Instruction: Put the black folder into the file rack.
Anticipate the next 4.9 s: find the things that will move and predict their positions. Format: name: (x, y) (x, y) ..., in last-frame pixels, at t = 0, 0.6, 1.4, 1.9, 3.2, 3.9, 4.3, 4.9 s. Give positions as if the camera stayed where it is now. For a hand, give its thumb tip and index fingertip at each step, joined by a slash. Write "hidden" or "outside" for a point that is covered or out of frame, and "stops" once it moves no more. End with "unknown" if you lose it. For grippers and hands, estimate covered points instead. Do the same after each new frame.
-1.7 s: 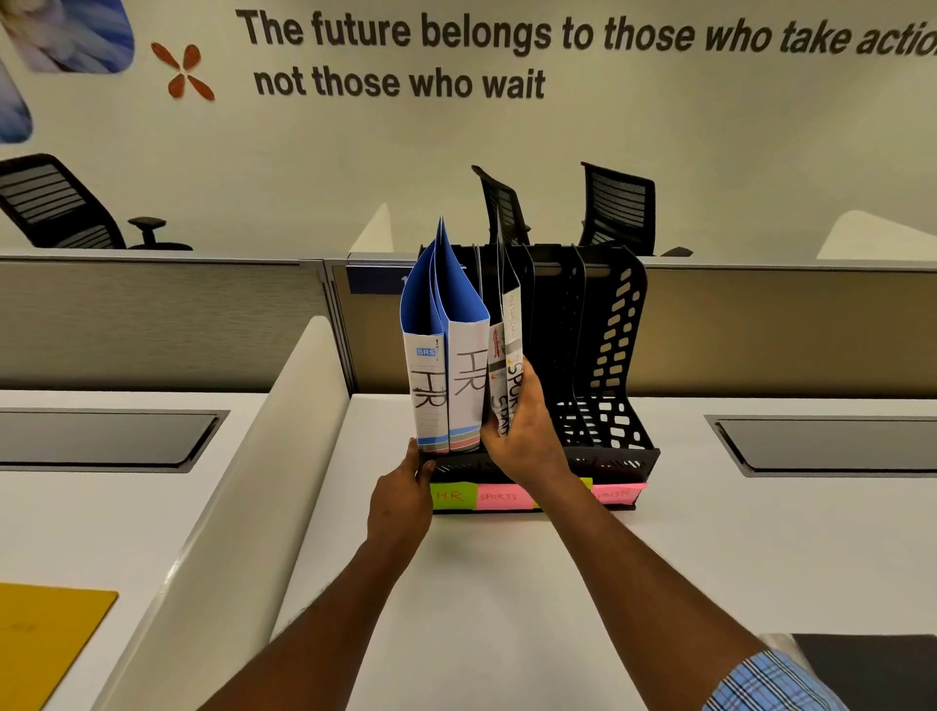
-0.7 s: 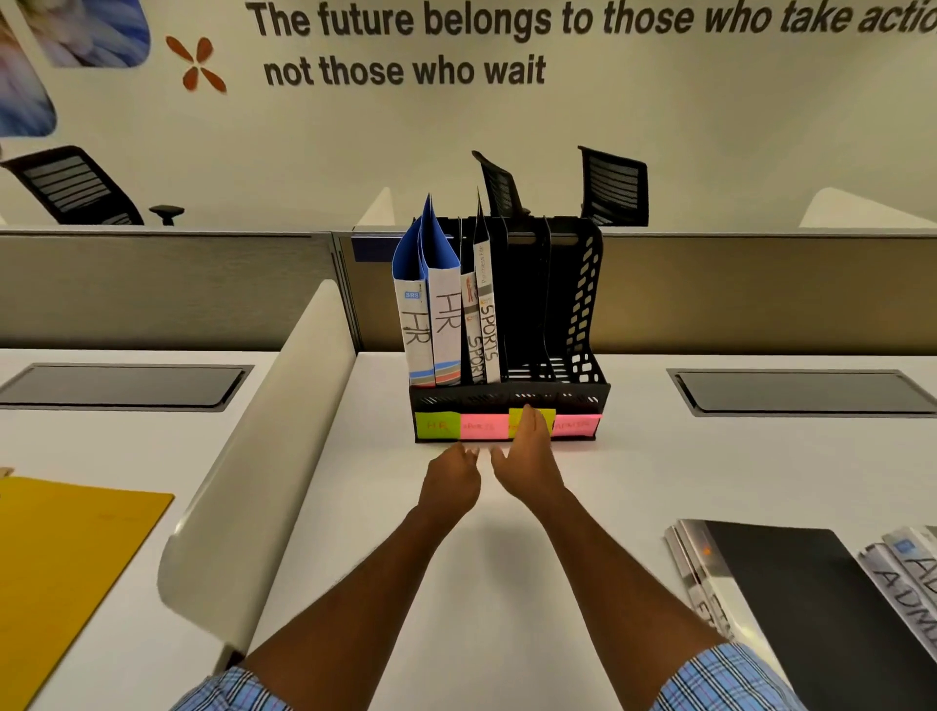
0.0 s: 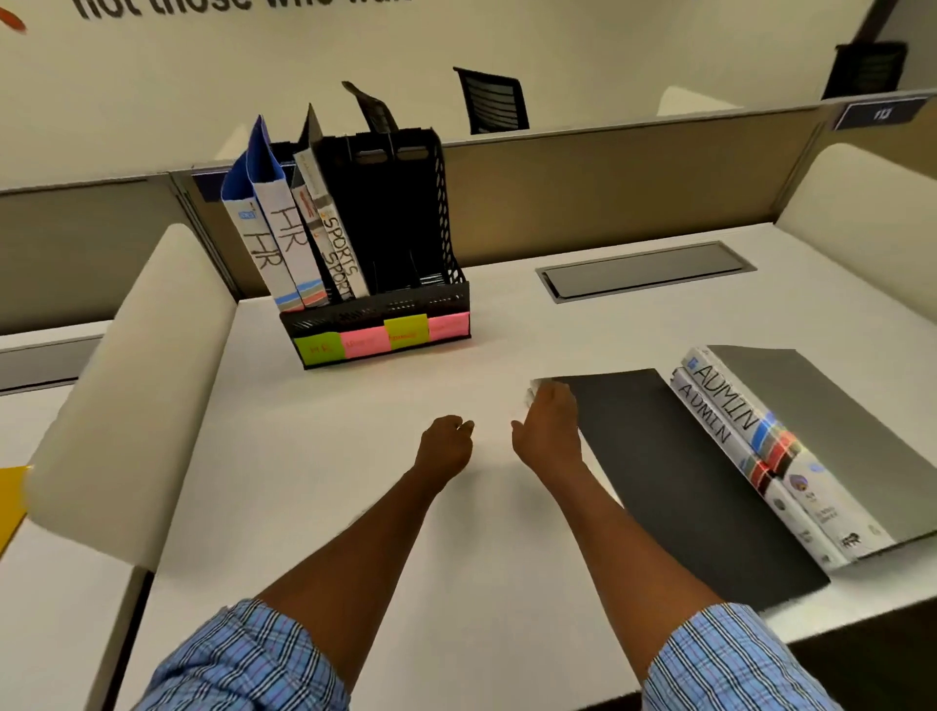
black folder labeled FINANCE: (674, 476) (648, 476) (616, 446) (507, 287) (369, 141) (357, 180) (364, 176) (371, 166)
left hand: (466, 422)/(459, 441) (551, 454)/(543, 458) (584, 388)/(567, 392) (469, 304)/(452, 284) (309, 151)/(308, 104) (330, 168)/(326, 126) (338, 164)/(341, 124) (361, 159)/(363, 122)
right hand: (513, 420)/(547, 381) (567, 491)/(604, 440) (561, 419)/(562, 404) (470, 369)/(513, 315) (362, 239)/(376, 201) (363, 264)/(366, 242) (364, 246)/(378, 232) (368, 241)/(385, 233)

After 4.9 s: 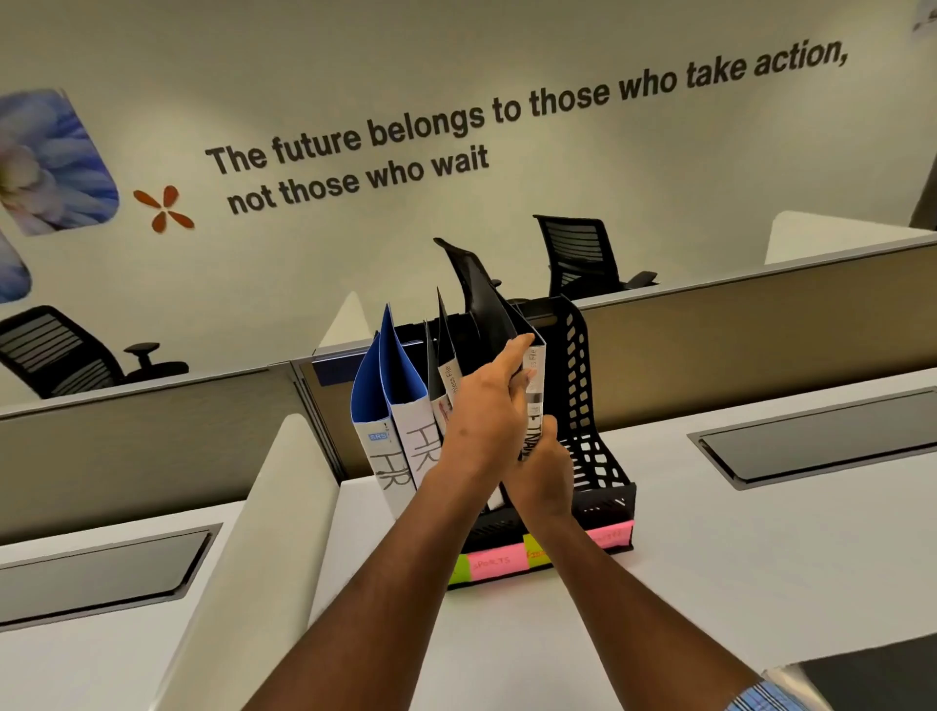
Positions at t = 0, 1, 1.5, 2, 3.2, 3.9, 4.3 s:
black folder labeled FINANCE: (524, 367) (535, 402) (580, 452) stops
black folder labeled FINANCE: (871, 682) (871, 682) (871, 682) (871, 682) outside (731, 590) (627, 353)
left hand: (525, 371)/(526, 327) (507, 506)/(507, 469) (562, 655)/(570, 671) outside outside (653, 568)/(626, 551) (681, 429)/(639, 407)
right hand: (507, 441)/(528, 430) (511, 484)/(542, 433) (577, 579)/(595, 538) outside outside outside/(814, 658) (646, 561)/(688, 475)

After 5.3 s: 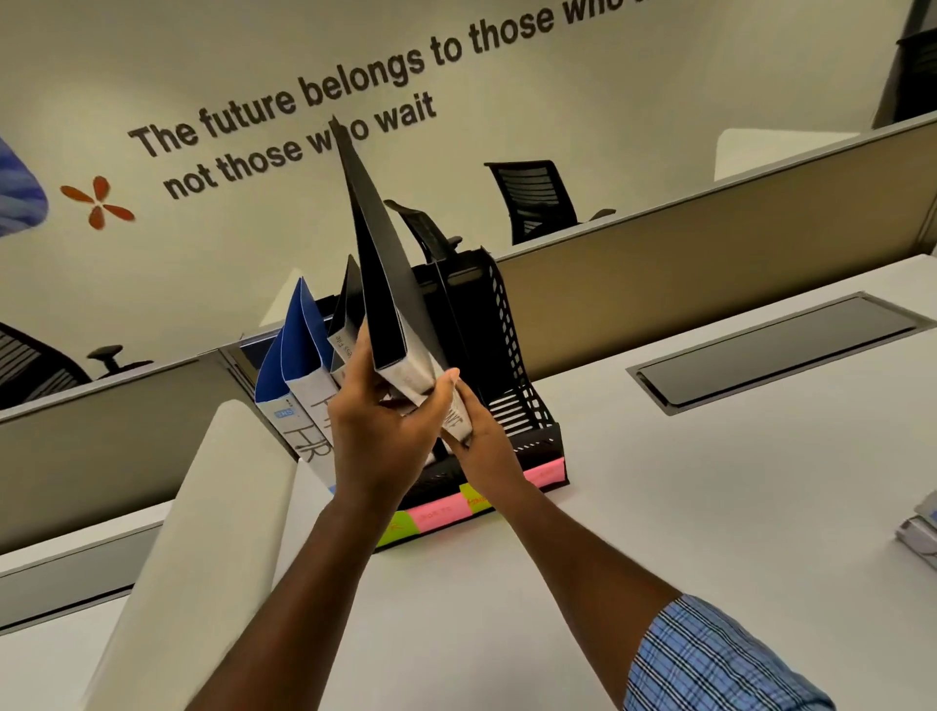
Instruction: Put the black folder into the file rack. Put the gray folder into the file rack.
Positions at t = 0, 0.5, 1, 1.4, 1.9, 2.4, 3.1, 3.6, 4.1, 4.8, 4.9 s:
black folder labeled FINANCE: (398, 293) (420, 308) (434, 326) (435, 332) (435, 357) (447, 348) (452, 357) stops
left hand: (454, 376)/(391, 329) (433, 320)/(347, 236) (405, 300)/(397, 276) (420, 266)/(410, 237) (412, 309)/(398, 283) (408, 354)/(392, 295) (477, 600)/(453, 558) outside/(521, 694) outside outside outside
right hand: (438, 434)/(455, 382) (437, 423)/(459, 399) (450, 435)/(467, 398) (447, 423)/(454, 405) (441, 436)/(467, 403) (462, 449)/(483, 399) (498, 582)/(511, 526) outside/(604, 648) outside outside outside

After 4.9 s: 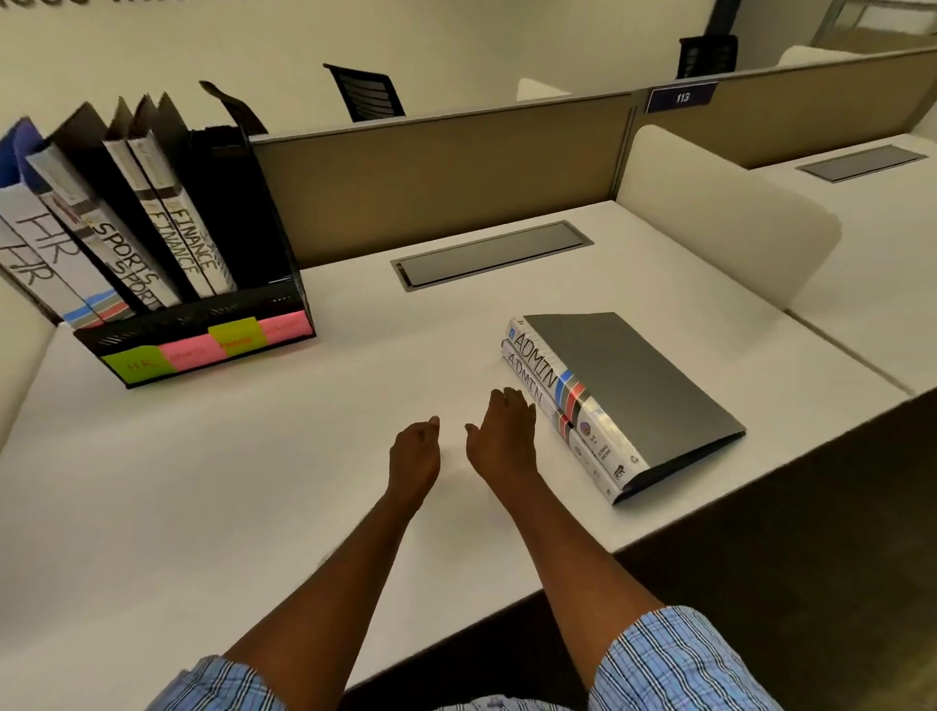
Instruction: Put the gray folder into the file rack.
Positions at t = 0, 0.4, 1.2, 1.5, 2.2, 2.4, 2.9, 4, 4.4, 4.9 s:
gray folder labeled ADMIN: (627, 388) (627, 388) (625, 385) (615, 392) (525, 363) (474, 355) (327, 291) (93, 102) (141, 106) (175, 145)
left hand: (435, 418)/(437, 444) (493, 407)/(498, 422) (544, 386)/(543, 401) (550, 373)/(542, 395) (481, 367)/(471, 364) (422, 365)/(412, 366) (303, 344)/(284, 326) (43, 60)/outside (107, 85)/outside (124, 106)/(141, 46)
right hand: (473, 423)/(499, 393) (531, 408)/(552, 381) (564, 430)/(590, 393) (550, 430)/(568, 399) (474, 421)/(499, 367) (425, 422)/(466, 358) (339, 415)/(362, 333) (216, 252)/(210, 195) (214, 257)/(226, 199) (221, 273)/(234, 238)

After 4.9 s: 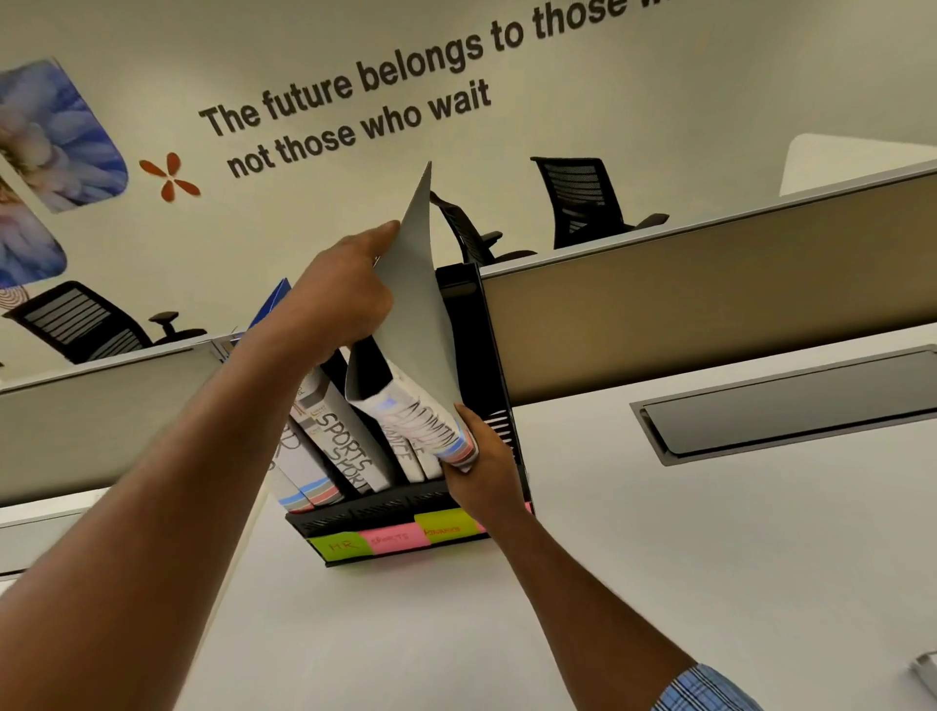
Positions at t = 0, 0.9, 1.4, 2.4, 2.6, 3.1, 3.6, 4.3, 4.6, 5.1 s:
gray folder labeled ADMIN: (413, 325) (439, 330) (432, 341) (455, 378) (456, 378) (456, 375) (464, 379) stops
left hand: (365, 294)/(392, 215) (414, 262)/(444, 237) (404, 265)/(403, 243) (435, 324)/(415, 279) (435, 324)/(415, 278) (458, 336)/(440, 343) (465, 461)/(445, 507) outside outside outside
right hand: (439, 457)/(458, 408) (450, 454)/(469, 431) (438, 456)/(466, 429) (455, 462)/(491, 425) (458, 469)/(494, 424) (458, 465)/(490, 436) (472, 504)/(501, 452) outside/(529, 657) outside outside

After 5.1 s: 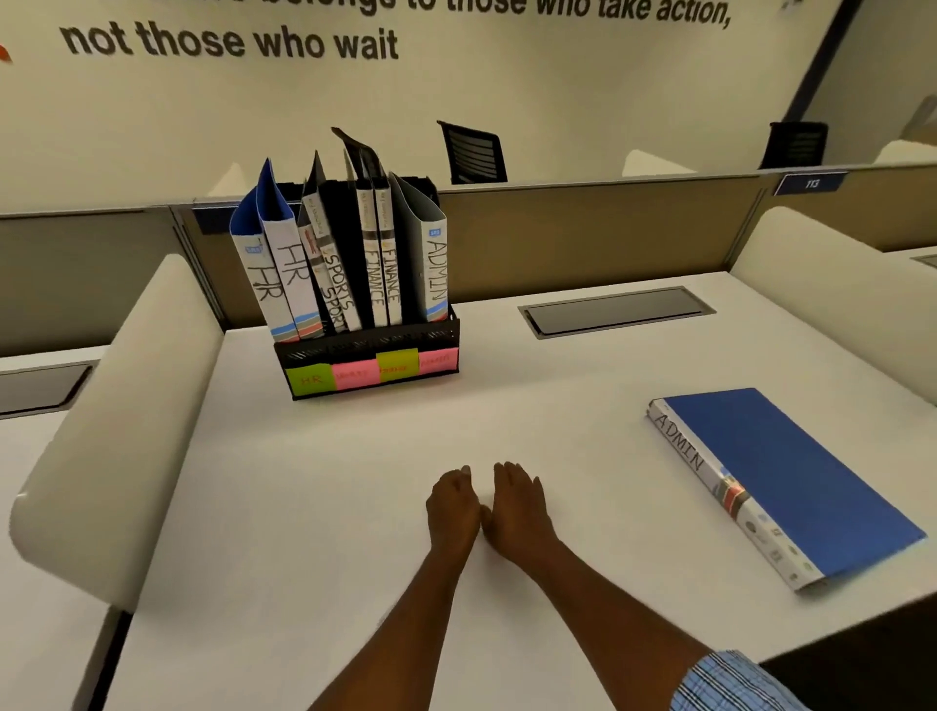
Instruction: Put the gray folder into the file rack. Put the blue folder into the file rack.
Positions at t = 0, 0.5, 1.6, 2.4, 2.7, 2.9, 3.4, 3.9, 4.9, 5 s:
gray folder labeled ADMIN: (427, 254) (427, 254) (427, 254) (427, 254) (427, 254) (427, 254) (427, 254) (426, 239) (416, 243) (410, 243)
blue folder labeled ADMIN: (779, 476) (779, 476) (769, 464) (692, 406) (620, 338) (576, 291) (573, 204) (533, 150) (527, 149) (538, 152)
left hand: (462, 470)/(476, 492) (571, 448)/(577, 474) (672, 430)/(648, 457) (638, 397)/(616, 393) (601, 355)/(575, 343) (578, 335)/(547, 316) (520, 295)/(506, 243) (450, 236)/(442, 189) (436, 244)/(415, 214) (429, 245)/(400, 216)
right hand: (486, 501)/(504, 459) (667, 487)/(705, 451) (677, 484)/(683, 470) (639, 444)/(652, 406) (587, 424)/(627, 380) (560, 401)/(594, 368) (523, 322)/(554, 291) (485, 267)/(508, 239) (462, 255)/(467, 271) (466, 250)/(471, 266)

